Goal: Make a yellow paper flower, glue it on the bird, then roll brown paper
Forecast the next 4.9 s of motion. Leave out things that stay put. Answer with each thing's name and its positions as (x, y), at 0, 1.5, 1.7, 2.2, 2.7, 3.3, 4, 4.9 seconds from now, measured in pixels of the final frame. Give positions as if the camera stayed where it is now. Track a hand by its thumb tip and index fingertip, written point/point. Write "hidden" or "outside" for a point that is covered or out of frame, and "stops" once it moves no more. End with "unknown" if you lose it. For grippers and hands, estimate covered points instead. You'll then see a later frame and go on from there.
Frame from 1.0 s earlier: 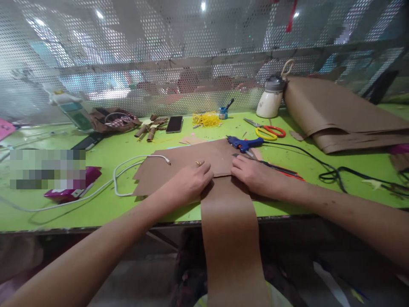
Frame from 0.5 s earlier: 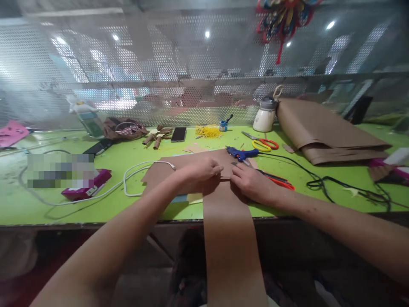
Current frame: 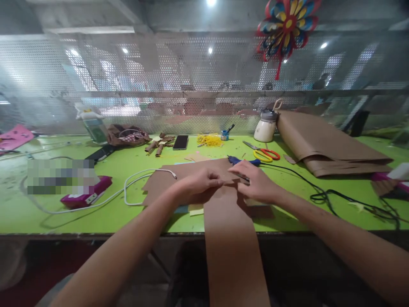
long brown paper strip: (231, 239) (239, 222) (249, 235) (261, 249) (258, 212) (266, 227) (269, 228) (260, 226)
left hand: (228, 182)/(219, 191) (215, 175)/(214, 182) (225, 183)/(228, 185) (221, 175)/(222, 182) (219, 188)/(219, 190) (216, 187)/(217, 190) (208, 190)/(209, 192) (206, 189)/(206, 190)
right hand: (236, 184)/(228, 177) (239, 171)/(228, 162) (236, 187)/(226, 179) (224, 188)/(226, 191) (227, 188)/(228, 190) (225, 186)/(225, 191) (241, 186)/(239, 190) (224, 188)/(226, 190)

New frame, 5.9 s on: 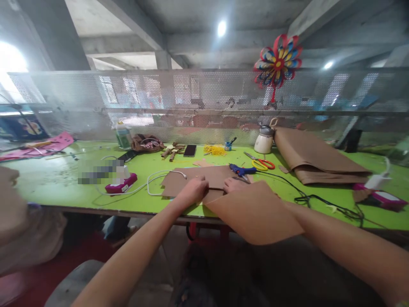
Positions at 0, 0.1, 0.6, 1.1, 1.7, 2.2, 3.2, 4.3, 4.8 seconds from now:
long brown paper strip: (246, 211) (246, 219) (253, 210) (249, 223) (231, 220) (229, 218) (236, 224) (244, 226) (243, 223)
left hand: (206, 189)/(206, 191) (205, 189)/(206, 191) (217, 180)/(209, 188) (217, 182)/(217, 186) (219, 177)/(219, 185) (219, 178)/(220, 182) (219, 178)/(215, 186) (223, 180)/(219, 187) (223, 182)/(218, 189)
right hand: (221, 195)/(217, 187) (221, 196)/(217, 188) (219, 190)/(216, 183) (219, 182)/(220, 182) (225, 179)/(223, 181) (225, 177)/(224, 178) (228, 172)/(229, 176) (226, 177)/(228, 178) (226, 180)/(225, 180)

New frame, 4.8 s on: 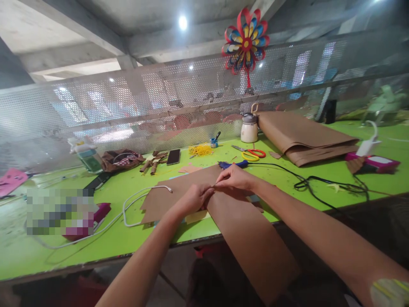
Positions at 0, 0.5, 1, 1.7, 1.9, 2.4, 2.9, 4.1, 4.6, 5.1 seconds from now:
long brown paper strip: (248, 235) (248, 234) (244, 226) (232, 247) (255, 245) (223, 254) (222, 264) (223, 260) (231, 256) (231, 265)
right hand: (217, 186)/(217, 186) (220, 179)/(220, 180) (225, 169)/(220, 167) (214, 189)/(215, 197) (213, 191)/(215, 195) (216, 194)/(215, 194) (216, 193)/(217, 195) (222, 191)/(222, 192) (223, 192)/(223, 194) (221, 196)/(220, 195)

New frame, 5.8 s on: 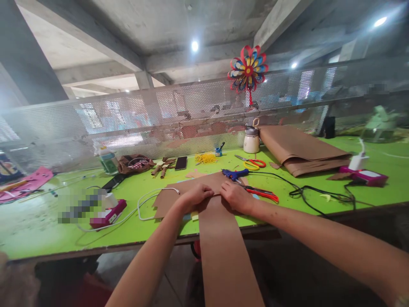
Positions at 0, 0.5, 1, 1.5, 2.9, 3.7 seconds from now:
long brown paper strip: (224, 247) (231, 244) (237, 243) (233, 251) (224, 244) (228, 247)
left hand: (215, 194)/(208, 200) (211, 189)/(210, 196) (213, 191)/(208, 199) (213, 193)/(208, 200) (205, 190)/(201, 195) (211, 194)/(208, 199)
right hand: (225, 195)/(223, 196) (210, 187)/(220, 192) (214, 190)/(216, 194) (216, 190)/(219, 193) (217, 188)/(220, 188) (213, 193)/(216, 194)

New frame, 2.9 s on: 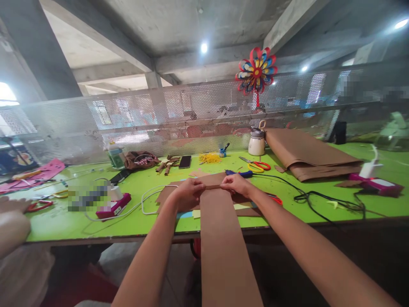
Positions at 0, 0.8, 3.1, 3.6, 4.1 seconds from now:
long brown paper strip: (224, 243) (228, 247) (229, 201) (237, 202) (240, 213)
left hand: (208, 188)/(203, 193) (214, 193)/(211, 198) (210, 194)/(211, 195) (203, 197)/(205, 199) (205, 198)/(205, 199)

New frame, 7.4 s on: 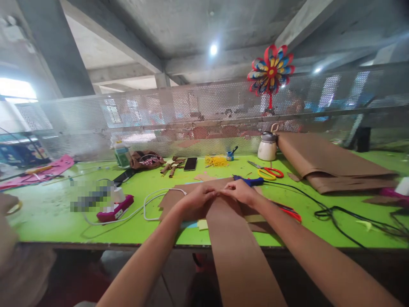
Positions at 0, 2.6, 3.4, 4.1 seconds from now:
long brown paper strip: (236, 247) (241, 234) (224, 244) (226, 267)
left hand: (219, 194)/(219, 200) (217, 191)/(213, 200) (216, 190)/(217, 195) (216, 203)/(217, 203)
right hand: (221, 190)/(223, 195) (230, 183)/(221, 182) (222, 200)/(222, 204) (225, 203)/(225, 203)

